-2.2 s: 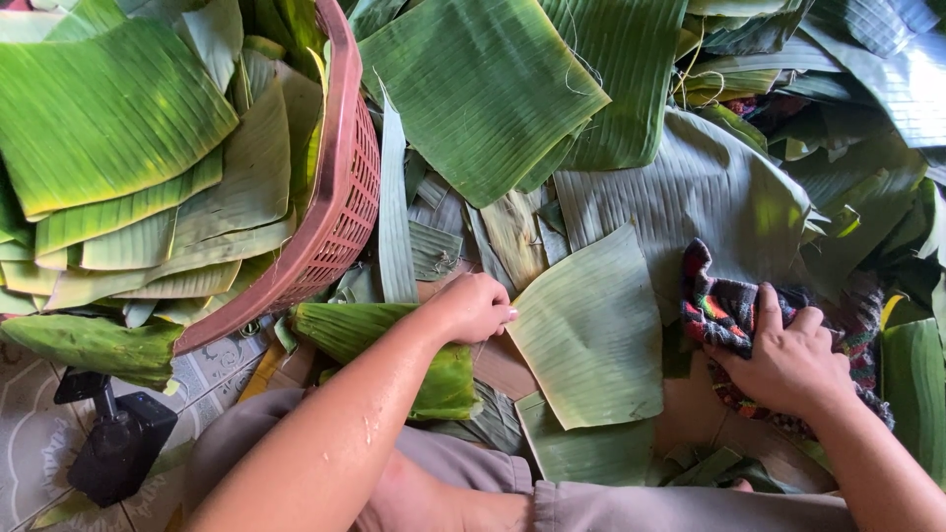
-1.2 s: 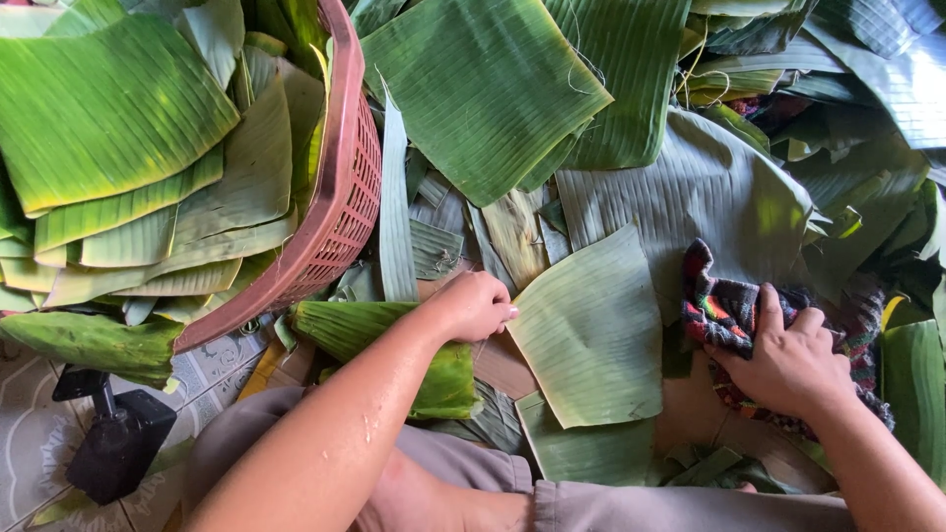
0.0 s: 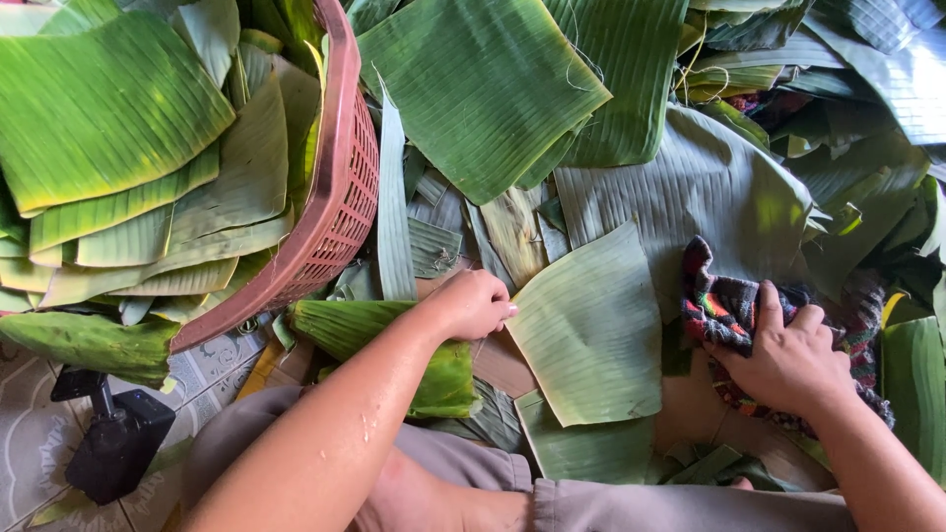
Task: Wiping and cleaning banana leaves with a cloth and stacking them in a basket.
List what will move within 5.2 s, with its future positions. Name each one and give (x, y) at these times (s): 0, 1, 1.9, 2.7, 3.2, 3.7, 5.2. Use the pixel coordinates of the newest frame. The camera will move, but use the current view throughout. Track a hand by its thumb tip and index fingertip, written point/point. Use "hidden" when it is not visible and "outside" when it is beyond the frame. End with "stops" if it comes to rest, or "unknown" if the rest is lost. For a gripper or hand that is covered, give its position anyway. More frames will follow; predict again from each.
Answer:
pale green cut banana leaf piece: (594, 330) (594, 330) (592, 342) (589, 339) (588, 352) (584, 340) (586, 337)
left hand: (511, 308)/(502, 323) (510, 309)/(502, 323) (519, 335)/(498, 332) (515, 313)/(499, 327) (521, 331)/(496, 331) (513, 308)/(496, 320) (510, 299)/(494, 318)

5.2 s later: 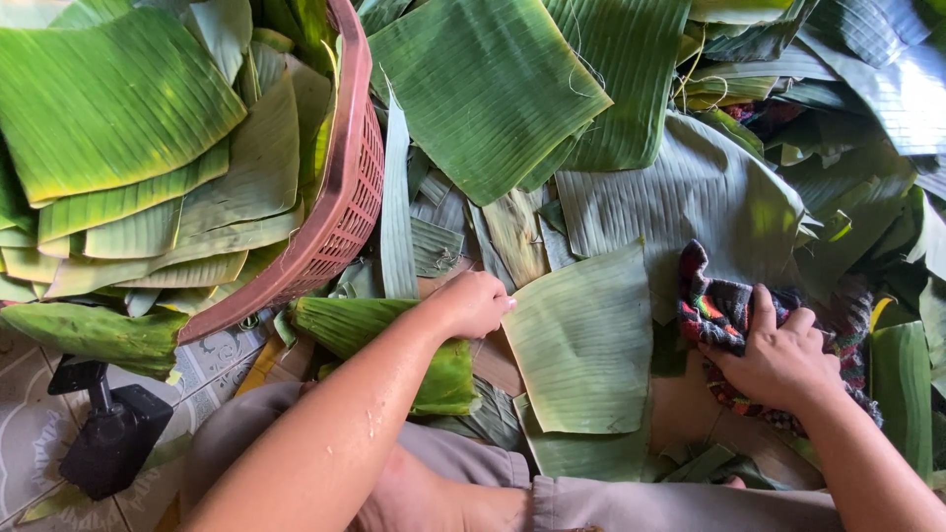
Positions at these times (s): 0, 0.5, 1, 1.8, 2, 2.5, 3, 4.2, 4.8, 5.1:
left hand: (509, 302)/(493, 321) (517, 322)/(496, 327) (518, 296)/(505, 320) (517, 313)/(503, 324) (511, 304)/(500, 326) (522, 330)/(498, 330) (512, 311)/(500, 326) (516, 324)/(497, 330) (507, 319)/(497, 334) (520, 335)/(493, 334)

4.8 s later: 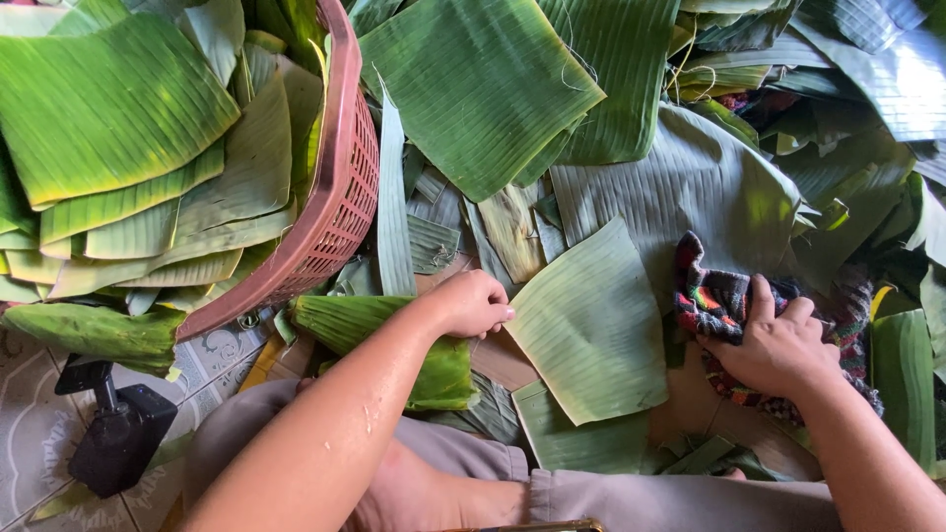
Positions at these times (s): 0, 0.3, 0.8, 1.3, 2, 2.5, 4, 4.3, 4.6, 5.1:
left hand: (505, 314)/(496, 329) (518, 329)/(492, 328) (513, 312)/(496, 330) (519, 329)/(494, 326) (512, 313)/(500, 319) (518, 328)/(495, 324) (515, 325)/(491, 325) (513, 324)/(489, 325) (509, 322)/(486, 328) (502, 319)/(480, 327)

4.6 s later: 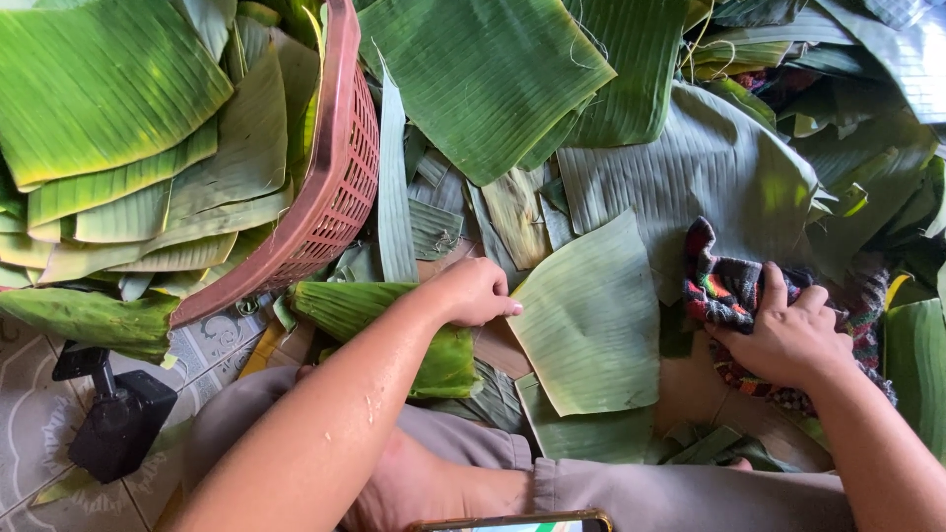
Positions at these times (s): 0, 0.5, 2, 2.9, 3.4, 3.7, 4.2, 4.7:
left hand: (516, 310)/(493, 316) (510, 307)/(487, 315) (511, 309)/(491, 315) (517, 321)/(490, 321) (515, 300)/(490, 317) (514, 299)/(491, 315) (515, 297)/(491, 314) (516, 284)/(497, 312)

